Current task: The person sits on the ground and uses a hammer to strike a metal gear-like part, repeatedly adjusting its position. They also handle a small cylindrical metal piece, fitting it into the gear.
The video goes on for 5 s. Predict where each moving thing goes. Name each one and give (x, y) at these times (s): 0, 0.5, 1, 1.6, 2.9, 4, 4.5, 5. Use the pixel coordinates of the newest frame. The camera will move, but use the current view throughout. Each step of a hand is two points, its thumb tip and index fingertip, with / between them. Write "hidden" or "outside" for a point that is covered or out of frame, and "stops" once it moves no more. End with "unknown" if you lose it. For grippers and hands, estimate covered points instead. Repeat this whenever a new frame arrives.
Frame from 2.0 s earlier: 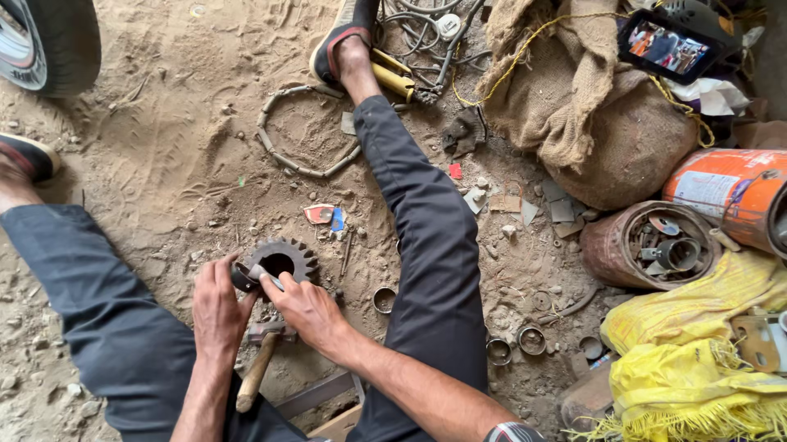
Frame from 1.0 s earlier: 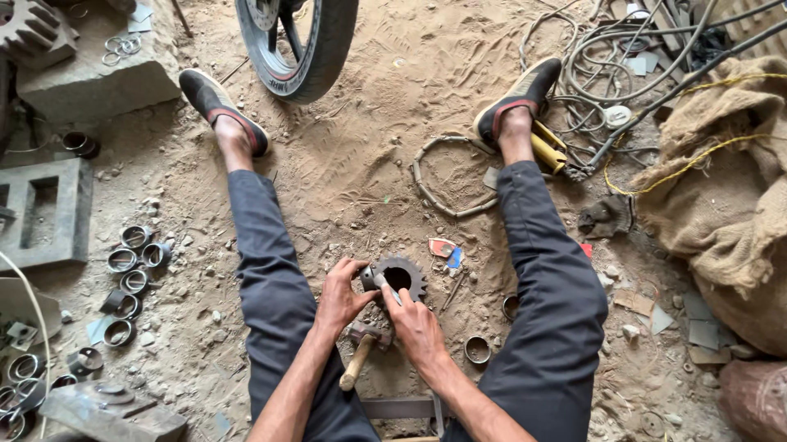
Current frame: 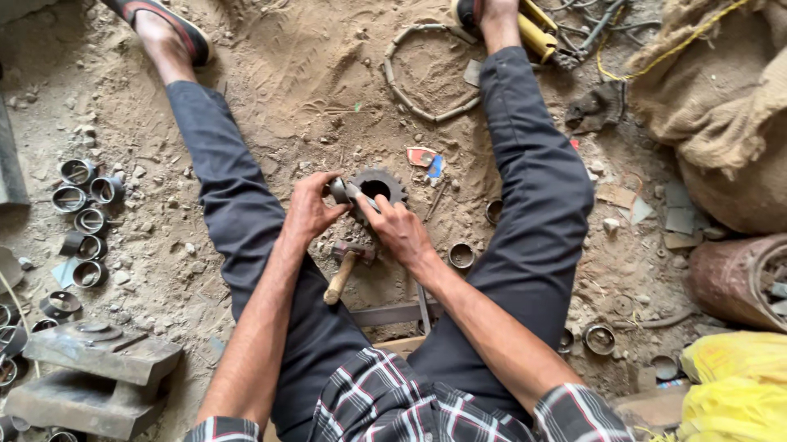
small cylindrical metal bushing: (338, 190) (351, 192) (298, 174) (343, 173) (362, 193) (366, 195) stops
short flat metal scraper: (359, 196) (371, 198) (380, 194) (386, 205) hidden hidden (381, 210) (382, 210)
left hand: (351, 207)/(342, 174) (350, 211)/(343, 177) (328, 182)/(306, 168) (359, 187)/(337, 155) (366, 214)/(363, 173) stops
right hand: (385, 212)/(360, 187) (390, 219)/(367, 192) (392, 213)/(392, 197) (389, 216)/(406, 204) (369, 200)/(374, 197) (371, 192)/(369, 195) (373, 195)/(370, 194) (376, 193)/(375, 191)

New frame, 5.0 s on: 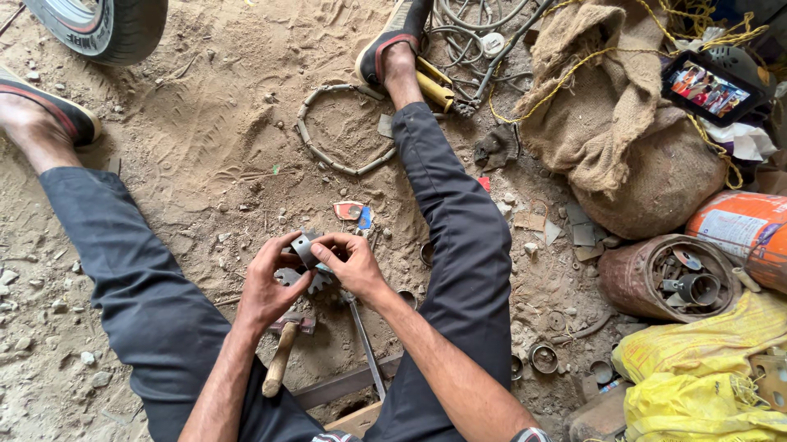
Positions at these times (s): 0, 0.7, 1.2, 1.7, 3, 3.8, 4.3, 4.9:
right hand: (313, 251)/(311, 248) (307, 260)/(308, 258) (305, 262)/(310, 261) (307, 258)/(310, 259) (315, 251)/(316, 246) (308, 265)/(310, 258) (310, 263)/(313, 259) (321, 270)/(326, 262)

